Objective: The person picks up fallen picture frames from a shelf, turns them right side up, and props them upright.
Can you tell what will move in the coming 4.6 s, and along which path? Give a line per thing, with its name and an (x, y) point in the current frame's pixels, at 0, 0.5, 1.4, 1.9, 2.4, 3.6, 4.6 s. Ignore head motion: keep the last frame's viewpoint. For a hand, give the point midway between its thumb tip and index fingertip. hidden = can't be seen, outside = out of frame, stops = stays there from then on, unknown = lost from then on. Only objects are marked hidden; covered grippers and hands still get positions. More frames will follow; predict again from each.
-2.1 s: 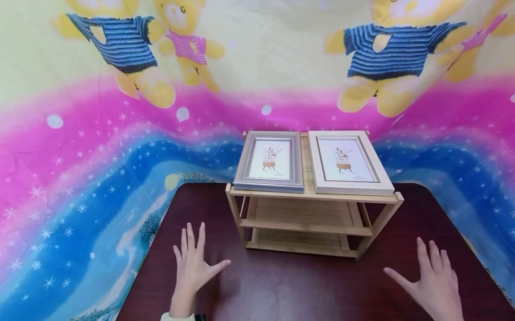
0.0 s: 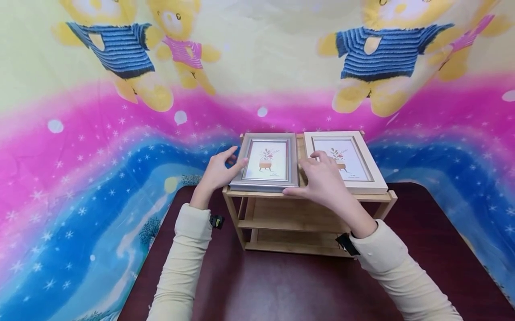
gray picture frame: (266, 160) (266, 160) (265, 152) (265, 149) (265, 145) (265, 142) (266, 139)
left hand: (244, 153) (244, 154) (239, 151) stops
right hand: (294, 180) (292, 181) (292, 172) (293, 169) (294, 169) (302, 161) (306, 152)

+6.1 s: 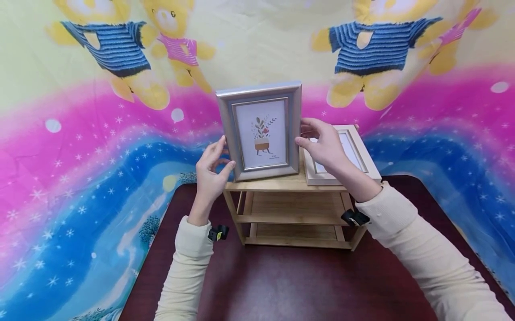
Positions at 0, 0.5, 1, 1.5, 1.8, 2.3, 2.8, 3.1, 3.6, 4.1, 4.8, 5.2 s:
left hand: (231, 149) (234, 151) (233, 154) (240, 158) (245, 161) (252, 161) (255, 162) (252, 158) (258, 160) (262, 161) stops
right hand: (299, 129) (292, 126) (291, 109) (283, 105) (279, 100) (284, 87) (282, 87) (280, 87) (276, 86) (274, 86) (273, 86) (267, 106)

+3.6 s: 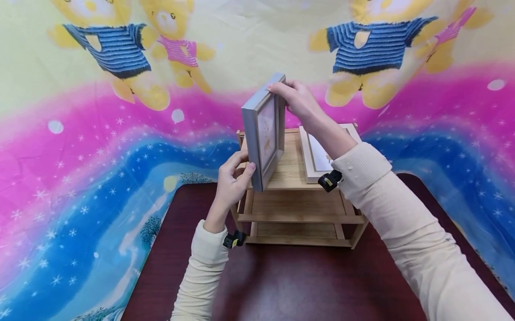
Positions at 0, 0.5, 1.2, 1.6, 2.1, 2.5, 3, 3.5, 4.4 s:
right hand: (275, 86) (273, 86) (272, 86) (267, 106) (266, 108) (266, 108) (267, 110) (267, 110) (256, 111)

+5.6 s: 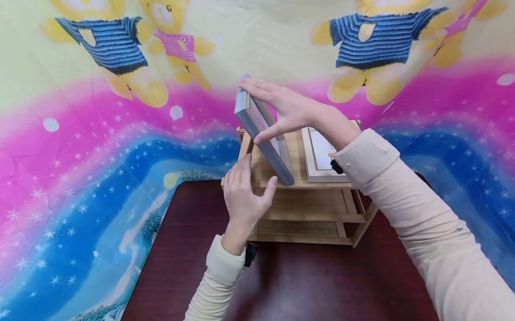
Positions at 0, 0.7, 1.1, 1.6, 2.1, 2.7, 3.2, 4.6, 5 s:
left hand: (265, 165) (270, 160) (271, 161) (271, 161) (271, 161) (261, 159) (257, 158) (243, 155) (238, 152)
right hand: (249, 112) (245, 109) (243, 93) (248, 82) (257, 82) (257, 84) (267, 91) (283, 100) (288, 100)

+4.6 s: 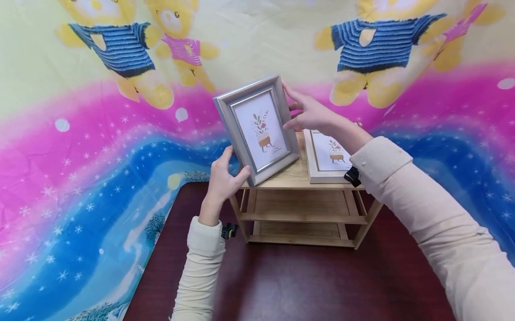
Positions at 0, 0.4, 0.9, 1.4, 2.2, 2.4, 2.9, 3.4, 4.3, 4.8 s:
left hand: (247, 155) (241, 153) (237, 151) (234, 149) (227, 152) (226, 157) (268, 182) (306, 186) (330, 166) (332, 165)
right hand: (286, 103) (291, 103) (296, 108) (300, 116) (297, 126) (309, 138) (361, 162) (385, 159) (371, 164) (370, 164)

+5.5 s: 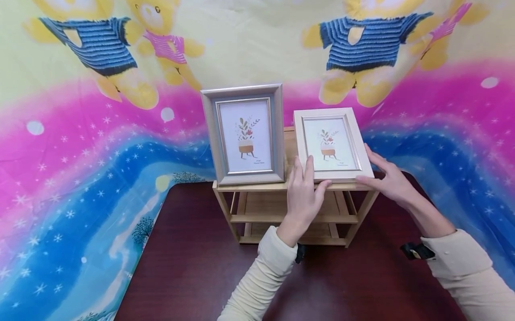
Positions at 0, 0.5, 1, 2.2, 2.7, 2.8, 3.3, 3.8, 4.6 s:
cream picture frame: (330, 144) (333, 138) (337, 136) (344, 132) (346, 132) (346, 132) (349, 133) (347, 130) (343, 127)
left hand: (325, 168) (322, 167) (316, 166) (316, 162) (312, 162) (312, 162) (313, 163) (315, 164) (322, 167)
right hand: (363, 159) (369, 157) (371, 159) (379, 159) (382, 151) (384, 141) (392, 95) (385, 83) (365, 75)

